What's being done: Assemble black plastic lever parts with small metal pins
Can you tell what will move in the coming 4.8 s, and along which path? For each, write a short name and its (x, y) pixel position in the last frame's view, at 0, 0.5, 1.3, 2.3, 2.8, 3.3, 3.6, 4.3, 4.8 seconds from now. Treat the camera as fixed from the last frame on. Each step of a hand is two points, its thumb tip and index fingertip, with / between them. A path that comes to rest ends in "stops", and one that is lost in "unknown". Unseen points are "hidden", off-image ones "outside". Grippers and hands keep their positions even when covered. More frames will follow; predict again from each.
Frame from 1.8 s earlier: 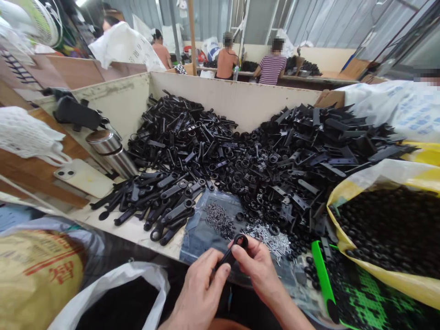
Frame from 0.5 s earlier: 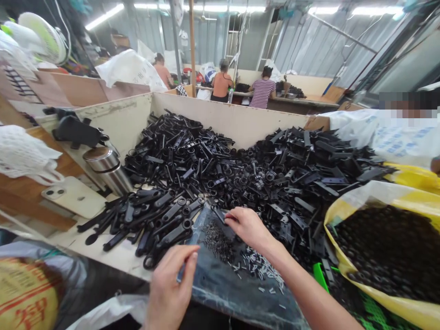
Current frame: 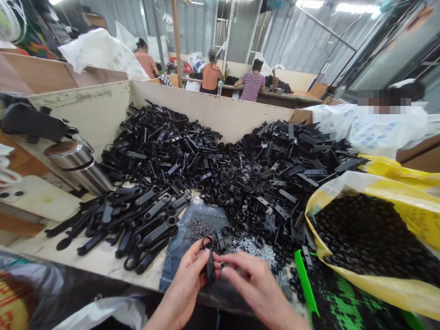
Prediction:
black plastic lever with ring end: (210, 259) (198, 270) (202, 280) (213, 289) (212, 291) (218, 294) (226, 300) (202, 309) (201, 318)
small black plastic ring insert: hidden hidden (226, 237) (218, 271) (218, 273) (222, 283) (228, 294) (208, 282) (209, 287)
left hand: (212, 246)/(209, 239) (204, 255)/(203, 248) (203, 264)/(211, 256) (218, 279)/(224, 271) (217, 280)/(224, 272) (228, 292)/(232, 282) (227, 303)/(235, 282) (213, 298)/(211, 284) (213, 299)/(215, 296)
right hand: (223, 267)/(217, 264) (229, 246)/(227, 249) (227, 241)/(221, 231) (223, 268)/(219, 267) (225, 271)/(221, 272) (226, 285)/(223, 282) (237, 284)/(232, 266) (212, 272)/(203, 272) (211, 293)/(202, 280)

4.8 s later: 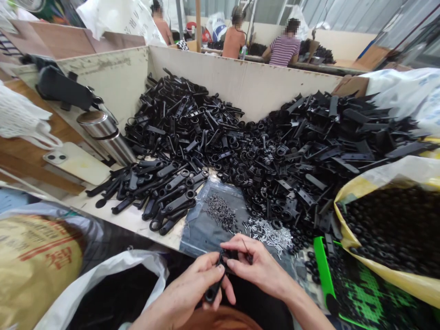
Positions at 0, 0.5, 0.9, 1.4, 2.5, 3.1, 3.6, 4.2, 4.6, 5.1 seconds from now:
black plastic lever with ring end: (217, 277) (216, 266) (213, 245) (211, 239) (216, 218) (212, 235) (213, 239) (219, 240) (218, 241) (225, 254)
small black plastic ring insert: (224, 254) (221, 258) (215, 235) (214, 231) (217, 210) (213, 227) (215, 231) (220, 232) (219, 232) (226, 237)
small metal pin: hidden hidden hidden (241, 234) (246, 232) (228, 232) (230, 238) (234, 238) (233, 238) (238, 238)
left hand: (229, 264)/(229, 262) (228, 264)/(224, 261) (232, 242)/(221, 250) (224, 239)/(221, 245) (234, 213)/(225, 225) (229, 228)/(225, 241) (230, 231)/(225, 245) (235, 233)/(225, 246) (236, 232)/(225, 248) (234, 262)/(237, 248)
right hand: (226, 260)/(218, 248) (247, 259)/(239, 249) (243, 227)/(239, 230) (246, 231)/(244, 235) (249, 232)/(246, 233) (232, 233)/(226, 235) (232, 239)/(228, 242) (238, 242)/(234, 241) (237, 243)/(232, 239) (243, 241)/(240, 239)

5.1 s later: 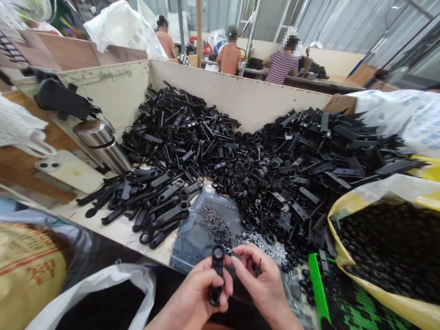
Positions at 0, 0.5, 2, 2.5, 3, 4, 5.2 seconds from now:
black plastic lever with ring end: (217, 272) (216, 272) (212, 265) (212, 266) (211, 267) (211, 254) (217, 252)
small black plastic ring insert: (218, 253) (219, 253) (214, 256) (214, 258) (213, 259) (213, 237) (214, 237)
small metal pin: (230, 254) (221, 260) hidden hidden hidden hidden hidden
flat black plastic lever cover: hidden hidden hidden hidden hidden (265, 220) (221, 269)
left hand: (225, 281)/(229, 265) (221, 292)/(225, 261) (220, 267)/(215, 277) (217, 265)/(215, 269) unknown
right hand: (235, 257)/(233, 255) (227, 264)/(222, 263) (232, 273)/(218, 273) (233, 279)/(218, 272) (236, 288)/(218, 273) (264, 228)/(267, 226) (229, 271)/(220, 276)

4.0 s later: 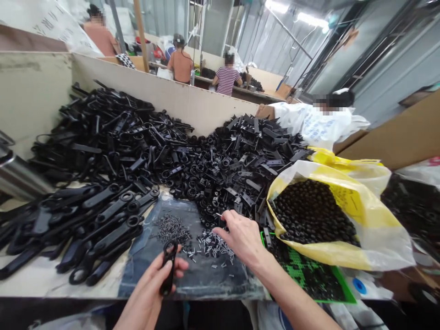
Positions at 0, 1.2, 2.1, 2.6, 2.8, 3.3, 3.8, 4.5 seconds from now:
black plastic lever with ring end: (168, 268) (173, 263) (182, 286) (187, 273) (187, 271) (188, 278) (188, 274) (183, 282)
small black plastic ring insert: (170, 248) (170, 249) (186, 269) (193, 261) (193, 259) (196, 263) (198, 262) (188, 272)
flat black plastic lever cover: (221, 217) (178, 280) (179, 297) (181, 283) (182, 285) (182, 288) (182, 282) hidden
left hand: (175, 257)/(177, 248) (174, 261)/(183, 250) (183, 296)/(185, 273) (183, 285)/(186, 273) (183, 289)/(183, 273) (183, 293)/(185, 274) (181, 288)/(187, 281) (180, 292)/(181, 310)
right hand: (221, 225)/(224, 222) (184, 279)/(179, 288) (177, 279)/(183, 286) (187, 265)/(192, 275) (186, 265)/(191, 274) (190, 267)/(193, 276) (192, 268)/(195, 276) (181, 276)/(182, 277)

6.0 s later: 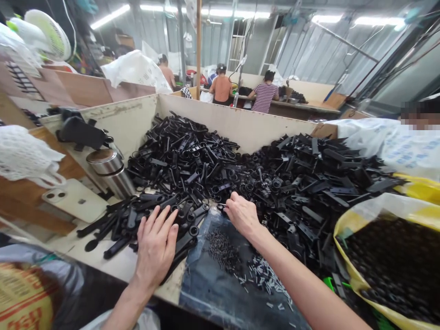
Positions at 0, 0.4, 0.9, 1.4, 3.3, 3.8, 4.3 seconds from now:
small black plastic ring insert: (222, 207) (249, 226) (250, 244) (252, 267) (238, 311) (239, 315) (240, 317)
black plastic lever with ring end: hidden hidden (224, 183) (247, 293) (233, 321) (236, 323) (237, 328)
left hand: (172, 225)/(177, 211) (207, 220)/(211, 216) (226, 189)/(223, 185) (255, 305)/(245, 281) unknown
right hand: (228, 207)/(227, 211) (249, 226)/(252, 230) (270, 266)/(270, 271) (258, 271)/(246, 257) (247, 324)/(237, 305) outside/(240, 311) outside/(243, 312)

